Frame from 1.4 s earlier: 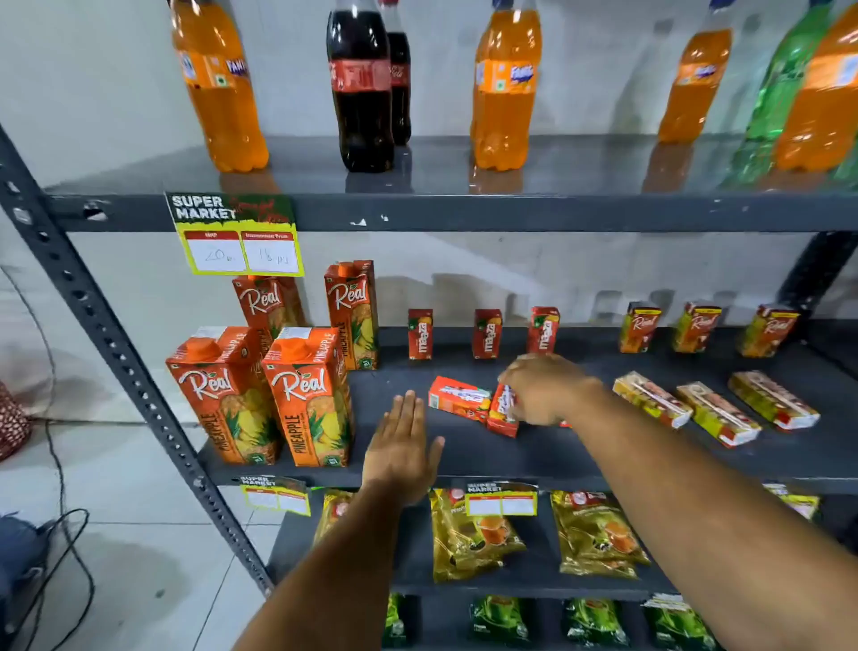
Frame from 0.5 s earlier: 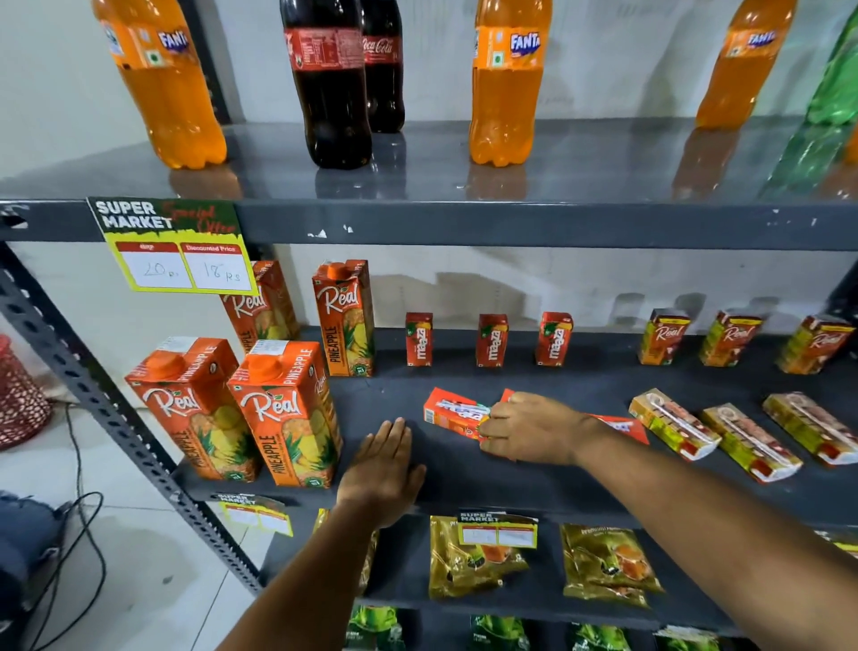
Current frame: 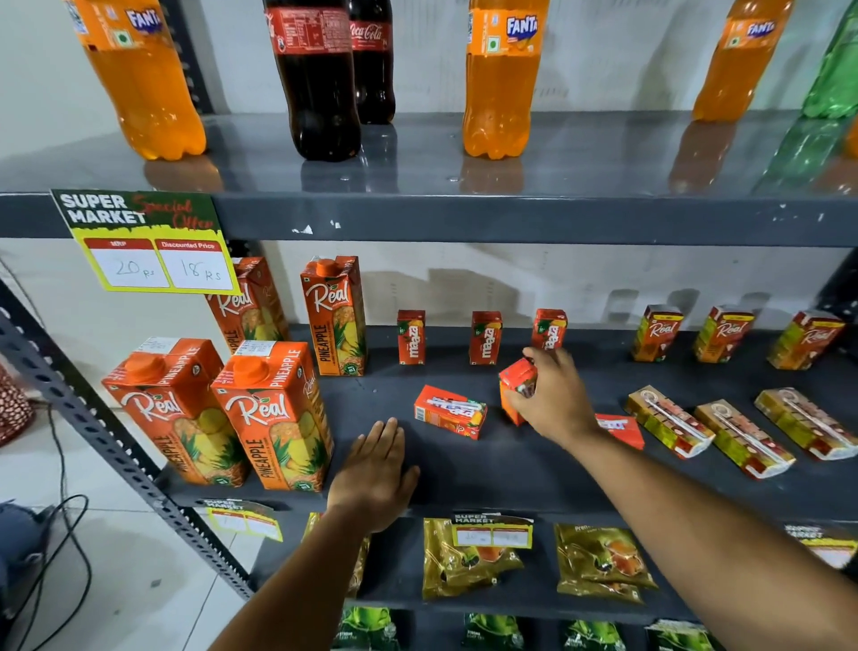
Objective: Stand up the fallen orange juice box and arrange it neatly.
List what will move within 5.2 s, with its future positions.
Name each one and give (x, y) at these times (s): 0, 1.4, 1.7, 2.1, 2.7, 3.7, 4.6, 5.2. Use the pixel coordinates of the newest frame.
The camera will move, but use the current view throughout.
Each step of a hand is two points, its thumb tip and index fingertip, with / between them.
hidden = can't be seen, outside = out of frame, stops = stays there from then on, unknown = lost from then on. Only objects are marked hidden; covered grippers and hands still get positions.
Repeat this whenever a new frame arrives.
orange Maaza juice box: (517, 391) (524, 409) stops
orange Maaza juice box: (617, 431) (617, 431) (617, 431) (597, 416) (601, 404) (582, 400) hidden hidden
right hand: (508, 391)/(526, 352) (507, 378)/(523, 385) (581, 409)/(555, 373) (580, 422)/(591, 395) (571, 381)/(621, 370) (577, 382)/(538, 346) (444, 387)/(416, 384) (443, 410)/(461, 386)

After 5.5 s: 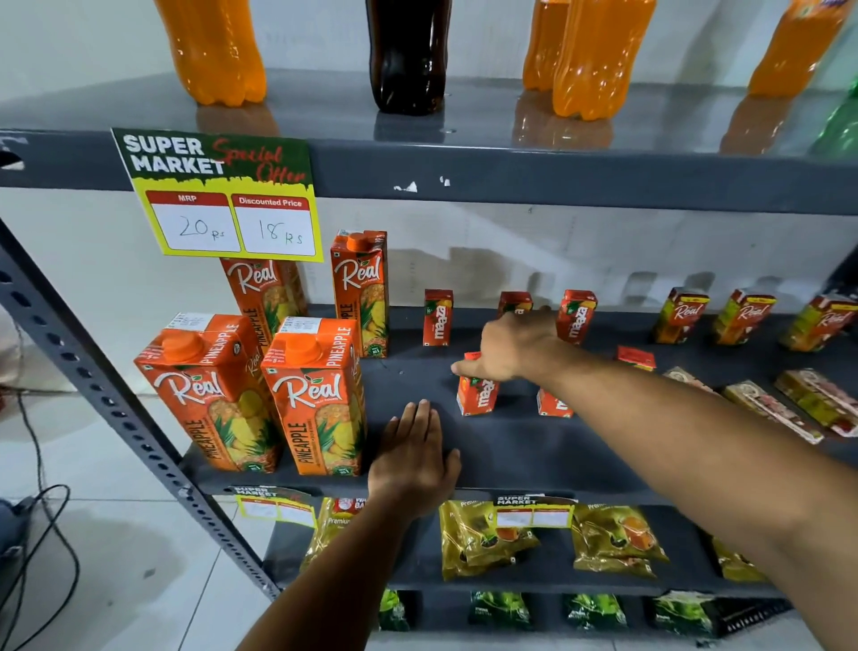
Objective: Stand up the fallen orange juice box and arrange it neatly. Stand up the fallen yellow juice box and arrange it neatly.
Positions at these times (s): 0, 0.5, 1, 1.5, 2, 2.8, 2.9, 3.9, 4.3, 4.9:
yellow Real juice box: (819, 401) (819, 401) (812, 400) (823, 384) (820, 381) outside stops
yellow Real juice box: (774, 411) (774, 411) (774, 411) (774, 411) (774, 411) (774, 411) (774, 411) (791, 388) stops
left hand: (454, 447)/(429, 403) (594, 496)/(573, 452) (705, 458)/(661, 419) stops
right hand: (449, 371)/(505, 360) (760, 349)/(776, 348) (831, 430)/outside outside/(844, 356) outside/(826, 349) (856, 368)/(844, 346) (822, 420)/(806, 395) (818, 366)/(777, 360) (789, 376)/(829, 364) (712, 430)/(730, 409)

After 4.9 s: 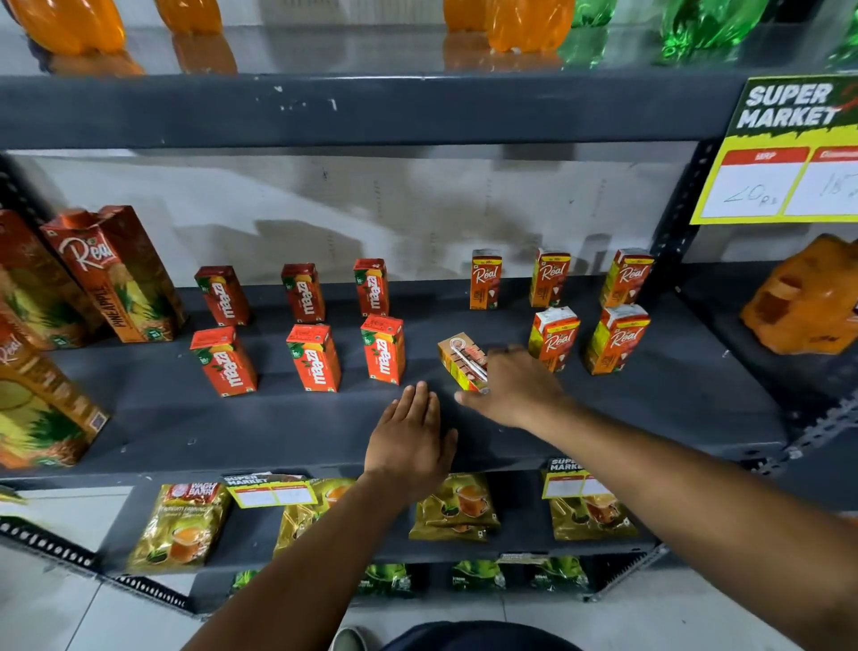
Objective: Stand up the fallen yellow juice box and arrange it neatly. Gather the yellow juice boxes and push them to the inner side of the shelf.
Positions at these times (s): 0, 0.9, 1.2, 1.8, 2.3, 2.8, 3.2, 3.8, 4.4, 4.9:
yellow Real juice box: (617, 338) (617, 338) (617, 338) (617, 338) (613, 340) (586, 337) (591, 345) (627, 379) (636, 393) (635, 390)
yellow Real juice box: (552, 340) (552, 340) (552, 340) (552, 340) (552, 340) (553, 341) (559, 353) (592, 382) (596, 393) (596, 393)
yellow Real juice box: (465, 362) (479, 357) (476, 352) (476, 348) (475, 346) (507, 343) (515, 353) (544, 376) (547, 391) (548, 390)
left hand: (452, 426)/(431, 385) (452, 427)/(428, 385) (452, 428)/(428, 386) (465, 415)/(430, 367) (489, 388)/(463, 350) (516, 380)/(501, 353) (541, 391)/(514, 353) (578, 419)/(560, 378) (562, 433)/(539, 383) (574, 429)/(561, 393)
right hand: (454, 396)/(489, 374) (496, 329)/(467, 335) (473, 350)/(471, 315) (589, 270)/(609, 230) (616, 381)/(616, 337) (575, 371)/(573, 345) (564, 389)/(561, 349) (591, 422)/(593, 382) (600, 436)/(604, 401) (601, 437)/(602, 401)

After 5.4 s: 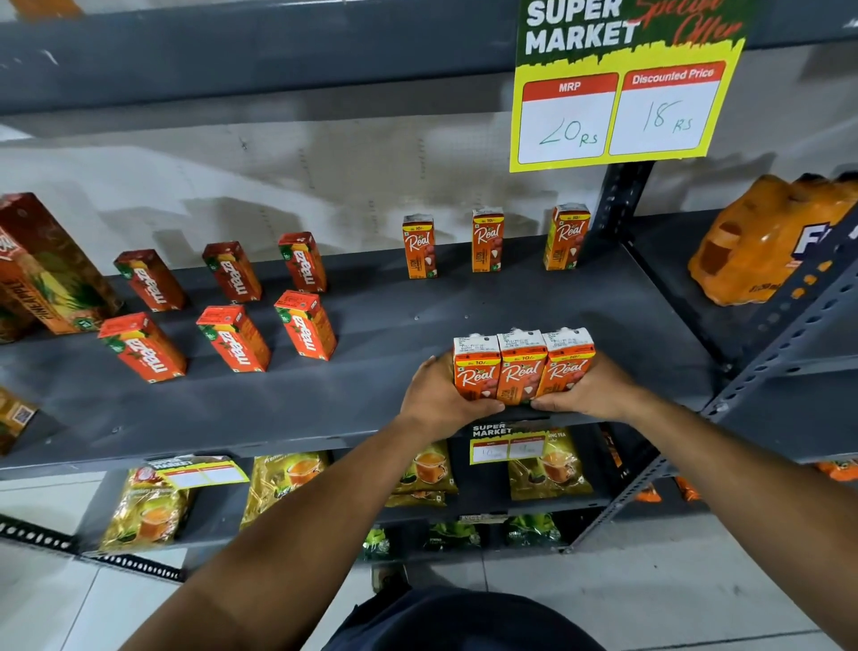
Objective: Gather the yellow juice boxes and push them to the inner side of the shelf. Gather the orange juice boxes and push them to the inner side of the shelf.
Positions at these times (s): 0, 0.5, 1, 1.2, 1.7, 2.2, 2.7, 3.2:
orange Maaza juice box: (233, 338) (233, 338) (233, 338) (233, 338) (233, 338) (233, 338) (217, 344) (191, 390)
orange Maaza juice box: (306, 325) (306, 325) (306, 325) (306, 325) (306, 325) (309, 328) (258, 346) (237, 386)
orange Maaza juice box: (142, 346) (142, 346) (142, 346) (142, 346) (142, 346) (164, 346) (194, 351) (168, 396)
left hand: (506, 408)/(481, 362) (503, 400)/(478, 360) (504, 401)/(473, 346) (485, 416)/(434, 325) (118, 364)/(54, 340) (192, 377)/(175, 351) (210, 384)/(217, 354) (181, 429)/(181, 397)
right hand: (532, 410)/(533, 371) (531, 405)/(530, 364) (529, 403)/(531, 360) (559, 413)/(582, 310) (373, 456)/(365, 407) (301, 364)/(309, 334) (230, 387)/(259, 360) (210, 438)/(246, 386)

